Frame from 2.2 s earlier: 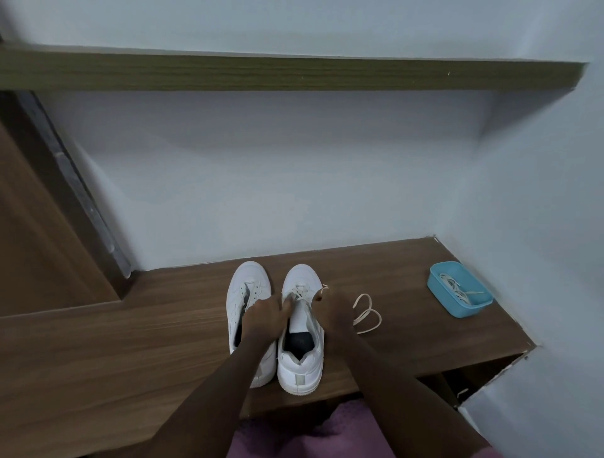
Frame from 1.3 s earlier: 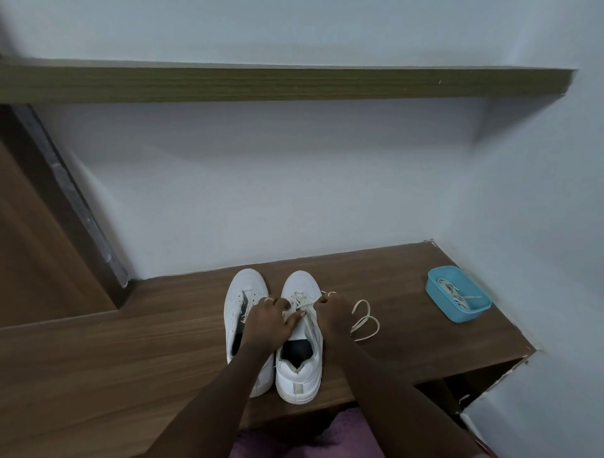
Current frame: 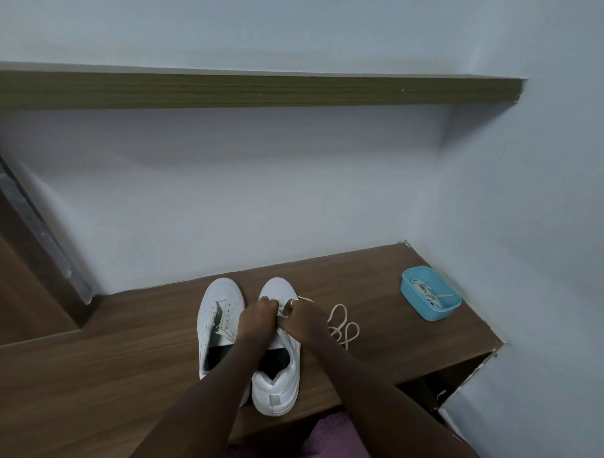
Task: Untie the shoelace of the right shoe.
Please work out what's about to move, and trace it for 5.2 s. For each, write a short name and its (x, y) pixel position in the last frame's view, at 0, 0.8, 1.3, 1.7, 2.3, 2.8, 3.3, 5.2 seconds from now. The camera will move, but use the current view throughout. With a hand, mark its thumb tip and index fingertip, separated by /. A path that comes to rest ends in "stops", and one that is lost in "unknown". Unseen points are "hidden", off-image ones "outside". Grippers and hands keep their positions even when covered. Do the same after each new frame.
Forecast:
cream shoelace: (338, 326) (335, 331) (334, 333) (341, 341) (274, 312) (295, 306) (264, 310) (264, 313)
left hand: (268, 309)/(270, 309) (262, 308)/(269, 292) (237, 300)/(242, 297) (270, 304)/(271, 304) (222, 294)/(225, 300) (263, 310)/(265, 310) (212, 295)/(211, 297) (262, 314)/(252, 329)
right hand: (277, 316)/(286, 315) (291, 319)/(288, 311) (293, 319)/(293, 316) (291, 318)/(293, 315) (292, 317)/(291, 312) (289, 318)/(290, 310) (292, 317)/(291, 311) (276, 313)/(275, 318)

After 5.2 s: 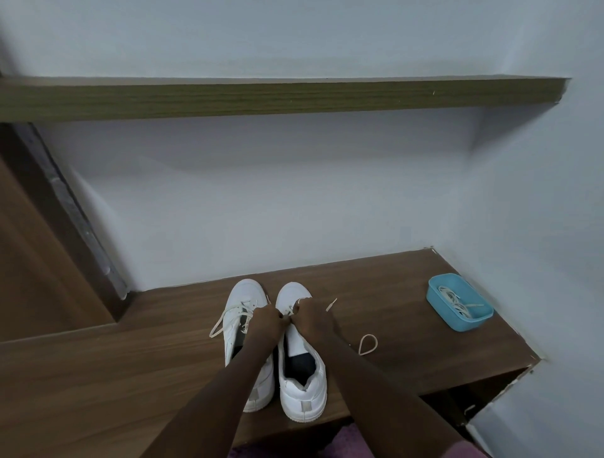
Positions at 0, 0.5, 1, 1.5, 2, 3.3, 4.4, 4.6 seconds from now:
cream shoelace: (288, 315) (291, 317) (294, 314) (300, 317) (289, 315) (296, 318) (292, 318) (282, 319)
left hand: (285, 316)/(276, 331) (290, 314)/(279, 330) (293, 313)/(283, 329) (286, 312)/(291, 304) (266, 302)/(274, 303) (281, 309)/(285, 310) (272, 312)/(273, 307) (248, 302)/(251, 297)
right hand: (299, 315)/(298, 321) (296, 303)/(299, 305) (288, 302)/(291, 308) (308, 298)/(308, 295) (304, 327)/(309, 324) (295, 327)/(311, 330) (299, 325)/(306, 324) (302, 327)/(306, 326)

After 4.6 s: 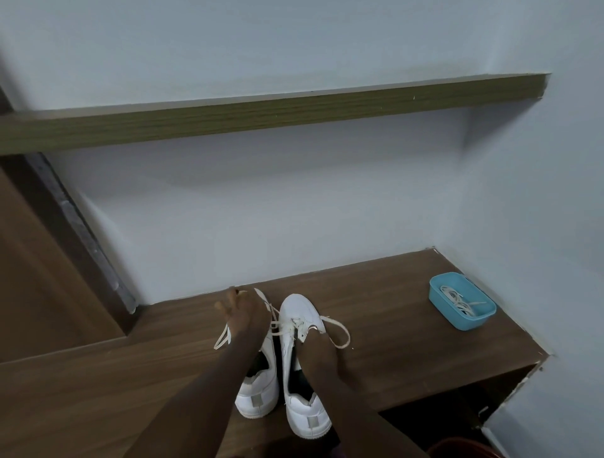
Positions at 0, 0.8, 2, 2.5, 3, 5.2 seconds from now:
cream shoelace: (283, 325) (289, 324) (296, 327) (275, 324) (238, 322) (236, 321)
left hand: (249, 310)/(252, 305) (265, 300)/(273, 298) (273, 311)/(274, 305) (263, 292)/(256, 289) (280, 311)/(284, 305) (285, 330)/(281, 332)
right hand: (303, 332)/(308, 331) (303, 334)/(307, 328) (297, 336)/(312, 343) (296, 335)/(311, 338) (305, 324)/(306, 330) (298, 319)/(299, 317)

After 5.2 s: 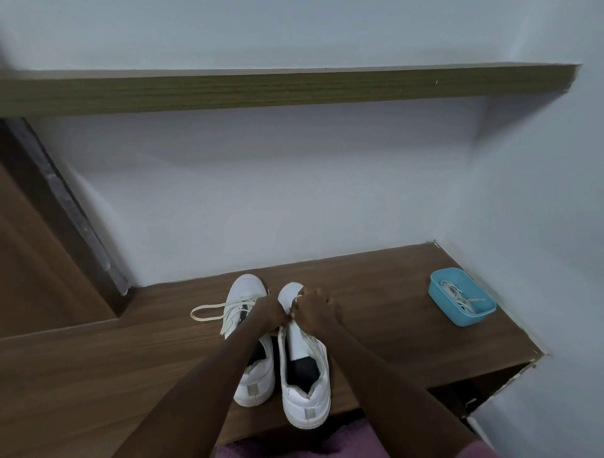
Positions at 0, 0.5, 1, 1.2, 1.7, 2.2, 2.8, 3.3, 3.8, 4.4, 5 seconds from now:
cream shoelace: (233, 309) (265, 310) (296, 311) (306, 311) (281, 310) (304, 311) (285, 312) (304, 313) (295, 311) (346, 316) (338, 298)

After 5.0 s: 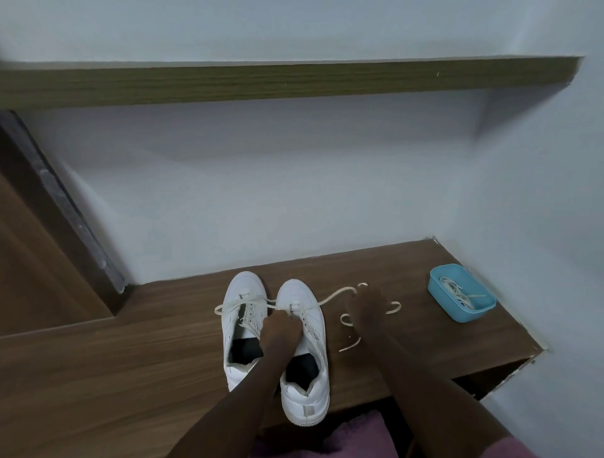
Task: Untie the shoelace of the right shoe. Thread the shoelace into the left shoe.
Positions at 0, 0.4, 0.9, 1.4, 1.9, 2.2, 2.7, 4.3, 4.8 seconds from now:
white right sneaker: (305, 350) (302, 351) (305, 350) (306, 351) (304, 351) (304, 350) (304, 350) (297, 341) (297, 341)
cream shoelace: (337, 295) (360, 314) (360, 312) (344, 301) (363, 312) (346, 301) (365, 312) (368, 315) (396, 325)
left hand: (290, 315)/(288, 326) (290, 314)/(293, 328) (289, 317)/(287, 319) (290, 318)/(288, 318) (291, 315)/(292, 326) (295, 309)/(287, 326) (296, 311)/(290, 326) (348, 311)/(348, 308) (377, 314)/(379, 311)
right hand: (357, 295)/(358, 296) (317, 302)/(314, 303) (319, 301)/(320, 296) (362, 299)/(359, 299) (310, 319)/(311, 317) (353, 306)/(352, 308) (315, 309)/(311, 306) (372, 327)/(370, 328) (383, 320)/(379, 320)

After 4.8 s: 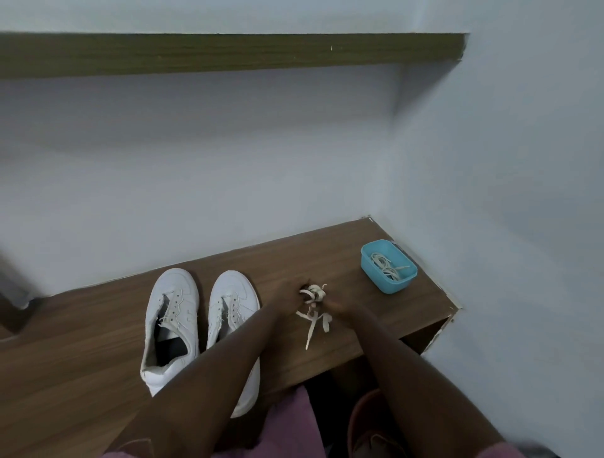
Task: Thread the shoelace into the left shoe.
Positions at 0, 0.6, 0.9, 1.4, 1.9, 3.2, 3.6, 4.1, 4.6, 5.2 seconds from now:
cream shoelace: (314, 306) (405, 355) (420, 408) outside outside hidden hidden hidden hidden hidden
blue plastic container: (388, 266) (388, 266) (388, 266) (388, 266) (388, 266) (310, 288) (304, 288) (304, 288) (303, 287) (307, 290)
bundle of white shoelaces: (385, 265) (385, 265) (385, 265) (385, 265) (385, 265) (308, 287) (300, 289) (304, 288) (301, 288) (305, 278)
left hand: (307, 296)/(309, 294) (395, 366)/(400, 364) (404, 414)/(405, 406) (402, 445)/(401, 448) (407, 319)/(408, 313) (303, 297)/(307, 288) (283, 304)/(286, 283) (296, 298)/(292, 271) (295, 302)/(292, 274) (291, 283)/(288, 281)
right hand: (314, 302)/(312, 302) (392, 330)/(387, 328) (415, 398)/(412, 396) (429, 426)/(425, 418) (425, 318)/(420, 321) (304, 336)/(308, 329) (293, 317)/(298, 315) (315, 281)/(315, 279) (311, 286)/(315, 279) (308, 272)/(312, 276)

